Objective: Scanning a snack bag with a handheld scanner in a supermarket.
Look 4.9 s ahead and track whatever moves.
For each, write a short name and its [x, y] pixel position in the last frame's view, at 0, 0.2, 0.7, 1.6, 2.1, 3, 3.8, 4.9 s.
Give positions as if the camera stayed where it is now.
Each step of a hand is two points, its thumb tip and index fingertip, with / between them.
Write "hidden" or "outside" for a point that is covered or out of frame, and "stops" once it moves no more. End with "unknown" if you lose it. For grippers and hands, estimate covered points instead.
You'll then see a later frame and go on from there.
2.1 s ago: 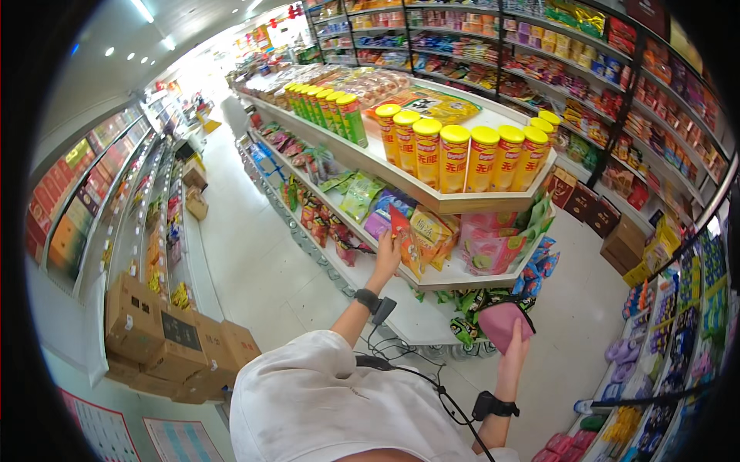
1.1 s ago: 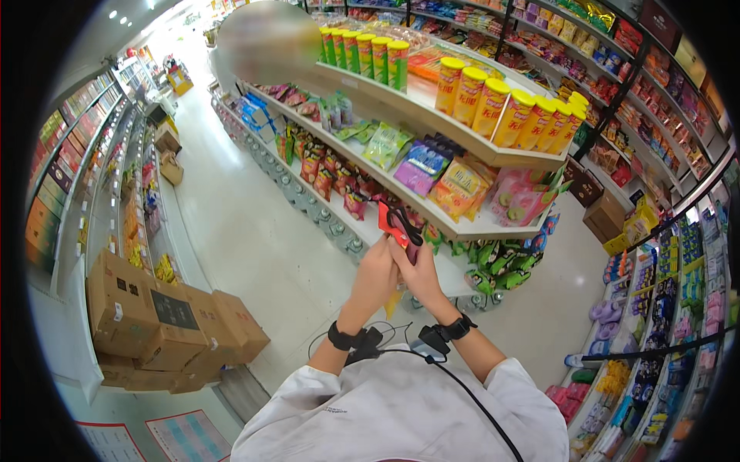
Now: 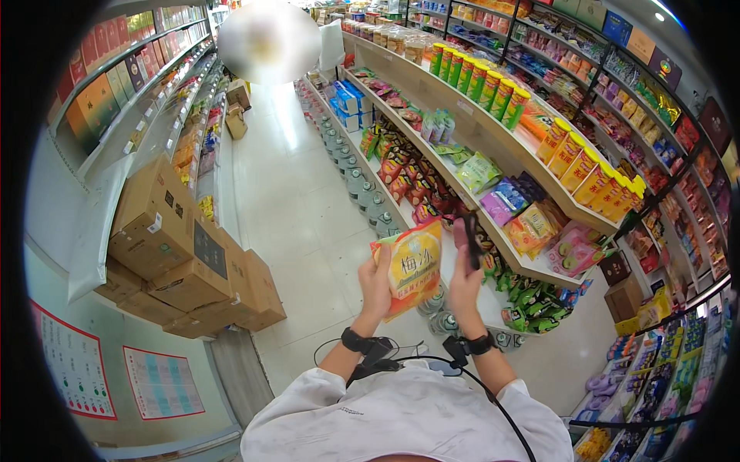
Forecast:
orange and yellow snack bag: [412, 267] [410, 272] [464, 225] [476, 156] [466, 160] [491, 173] [508, 168] [498, 169]
pink cloth pad with black trim: [466, 240] [431, 235] [481, 199] [467, 158] [508, 169] [522, 178] [528, 222] [497, 188]
left hand: [388, 248]/[404, 255] [405, 242]/[418, 254] [462, 202]/[468, 210] [469, 148]/[476, 161] [449, 131]/[460, 138] [485, 144]/[486, 161] [493, 130]/[506, 140] [477, 151]/[496, 163]
right hand: [454, 249]/[455, 240] [418, 254]/[425, 226] [470, 206]/[460, 197] [490, 167]/[474, 162] [487, 166]/[495, 160] [513, 186]/[504, 181] [525, 211]/[527, 205] [477, 201]/[495, 180]

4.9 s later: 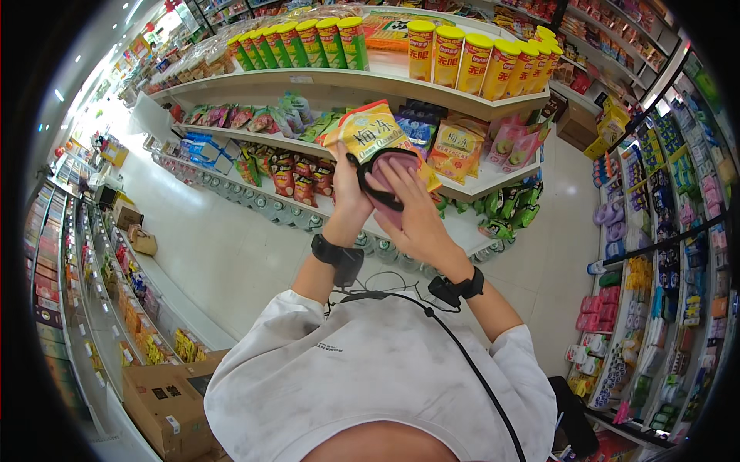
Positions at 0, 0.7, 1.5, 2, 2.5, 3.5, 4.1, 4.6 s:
orange and yellow snack bag: [376, 141] [370, 164] [372, 184] [347, 169] [320, 176] [293, 196] [304, 202] [310, 206]
pink cloth pad with black trim: [390, 179] [424, 169] [399, 150] [411, 185] [410, 169] [356, 206] [371, 216] [377, 223]
left hand: [337, 142]/[370, 134] [327, 144]/[351, 135] [354, 167]/[373, 157] [293, 136]/[325, 131] [297, 161]/[304, 153] [244, 193]/[269, 189] [251, 200]/[277, 199] [257, 207]/[282, 206]
right hand: [378, 214]/[381, 171] [397, 181]/[398, 162] [392, 166]/[403, 135] [390, 183]/[392, 167] [415, 161]/[401, 156] [336, 204]/[342, 194] [350, 215]/[360, 202] [355, 222]/[365, 204]

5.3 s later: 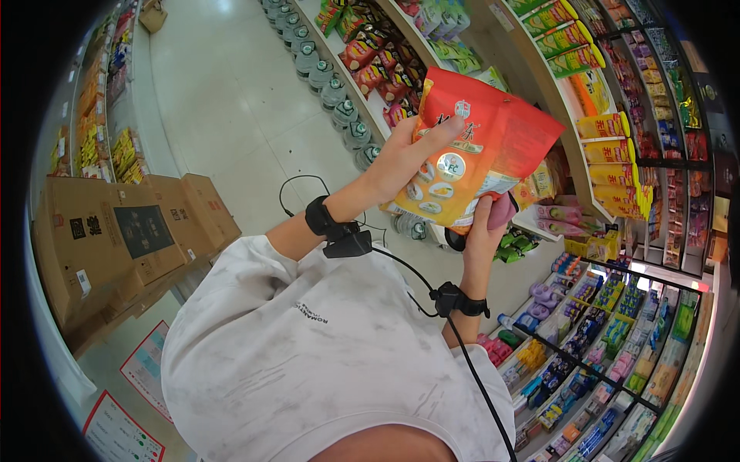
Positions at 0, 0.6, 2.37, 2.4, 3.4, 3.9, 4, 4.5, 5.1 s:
orange and yellow snack bag: [472, 151] [464, 146] [477, 176] [478, 175] [467, 168] [469, 168] [469, 166] [468, 165] [462, 156]
pink cloth pad with black trim: [497, 213] [494, 207] [496, 235] [497, 234] [490, 227] [491, 226] [491, 224] [490, 222] [488, 214]
left hand: [455, 121]/[462, 133] [443, 118]/[447, 129] [471, 155]/[475, 151] [469, 153]/[474, 149] [452, 145]/[459, 141] [453, 147]/[461, 145] [453, 147]/[457, 144] [454, 145]/[459, 142] [444, 136]/[453, 137]
right hand: [482, 196]/[492, 183] [480, 191]/[490, 178] [484, 218]/[494, 205] [483, 216]/[494, 204] [478, 207]/[484, 195] [478, 208]/[486, 194] [480, 209]/[486, 194] [477, 207]/[485, 192] [476, 199]/[485, 186]

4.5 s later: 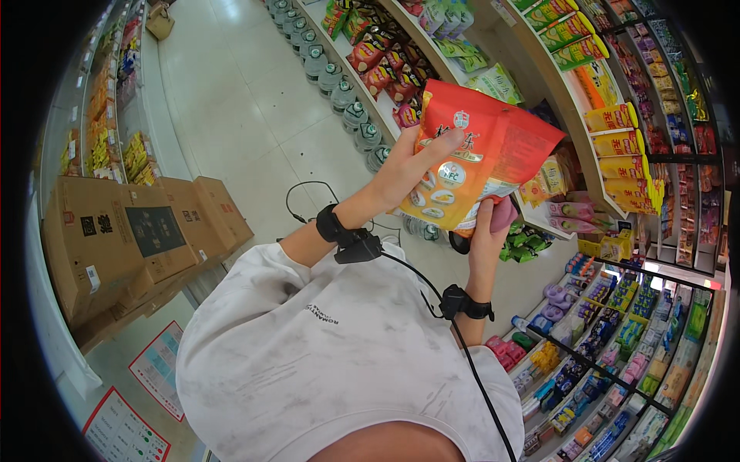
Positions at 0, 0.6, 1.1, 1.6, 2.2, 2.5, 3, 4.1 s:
orange and yellow snack bag: [474, 157] [468, 149] [469, 147] [469, 151] [467, 158] [476, 170] [479, 169] [491, 94]
pink cloth pad with black trim: [499, 217] [498, 209] [497, 209] [498, 213] [526, 182] [531, 206] [530, 205] [503, 112]
left hand: [457, 134]/[463, 133] [447, 126]/[458, 129] [457, 123]/[465, 127] [449, 117]/[460, 124] [445, 114]/[454, 119] [441, 123]/[460, 128] [442, 121]/[462, 126] [452, 79]/[472, 97]
right hand: [486, 201]/[494, 187] [484, 193]/[494, 182] [486, 193]/[488, 180] [485, 195]/[487, 183] [512, 180]/[502, 168] [518, 194]/[528, 169] [515, 193]/[529, 170] [466, 138]/[490, 98]

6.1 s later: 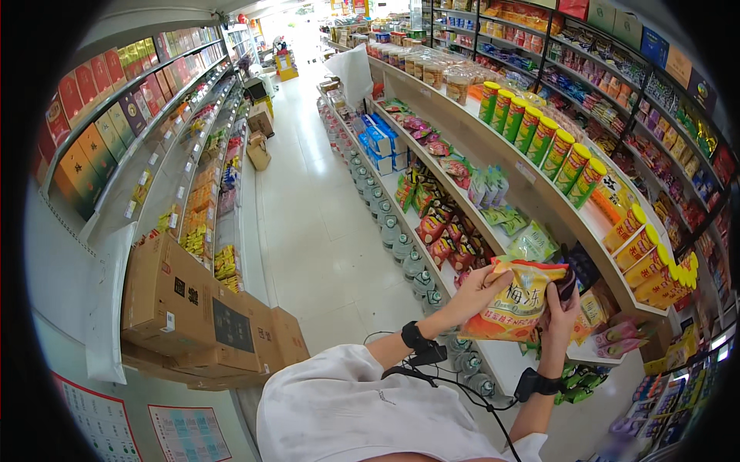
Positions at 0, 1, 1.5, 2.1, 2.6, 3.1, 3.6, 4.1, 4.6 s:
orange and yellow snack bag: [513, 300] [525, 295] [576, 305] [575, 330] [566, 332] [540, 311] [547, 307] [550, 307] [548, 356]
pink cloth pad with black trim: [563, 288] [545, 325] [595, 334] [603, 354] [556, 378] [547, 363] [548, 359] [537, 363] [543, 377]
left hand: [514, 277]/[516, 281] [507, 256]/[521, 259] [567, 309]/[537, 282] [584, 329]/[579, 324] [578, 315]/[577, 321] [543, 309]/[541, 299] [542, 301]/[544, 290] [547, 299]/[548, 290] [541, 334]/[532, 321]
right hand: [553, 285]/[559, 274] [541, 324]/[536, 316] [588, 328]/[589, 323] [594, 357]/[611, 340] [577, 363]/[569, 353] [551, 346]/[548, 346] [553, 351]/[551, 352] [540, 351]/[537, 354] [544, 363]/[541, 368]

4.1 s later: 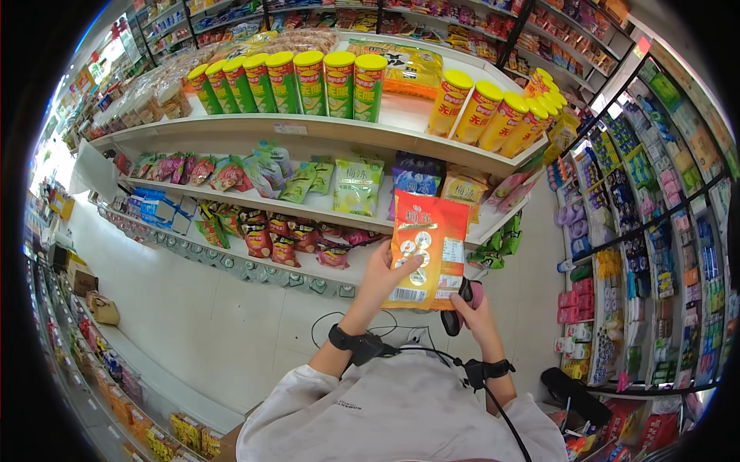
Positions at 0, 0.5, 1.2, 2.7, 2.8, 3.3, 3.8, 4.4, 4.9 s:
orange and yellow snack bag: [428, 251] [466, 290] [523, 330] [523, 279] [517, 269] [463, 220] [426, 139] [421, 86] [417, 87]
pink cloth pad with black trim: [462, 304] [480, 312] [545, 354] [552, 303] [545, 291] [521, 267] [509, 263] [499, 263] [508, 257]
left hand: [420, 258]/[412, 240] [441, 278]/[420, 262] [526, 321]/[522, 325] [527, 280]/[515, 270] [522, 284]/[506, 265] [463, 243]/[445, 214] [421, 157]/[404, 127] [417, 93]/[414, 70] [417, 87]/[415, 67]
right hand: [455, 293]/[454, 293] [469, 301]/[470, 305] [542, 346]/[539, 344] [542, 298]/[542, 287] [537, 286]/[535, 278] [522, 254]/[517, 259] [511, 249]/[507, 257] [503, 248]/[499, 258] [514, 244]/[509, 250]

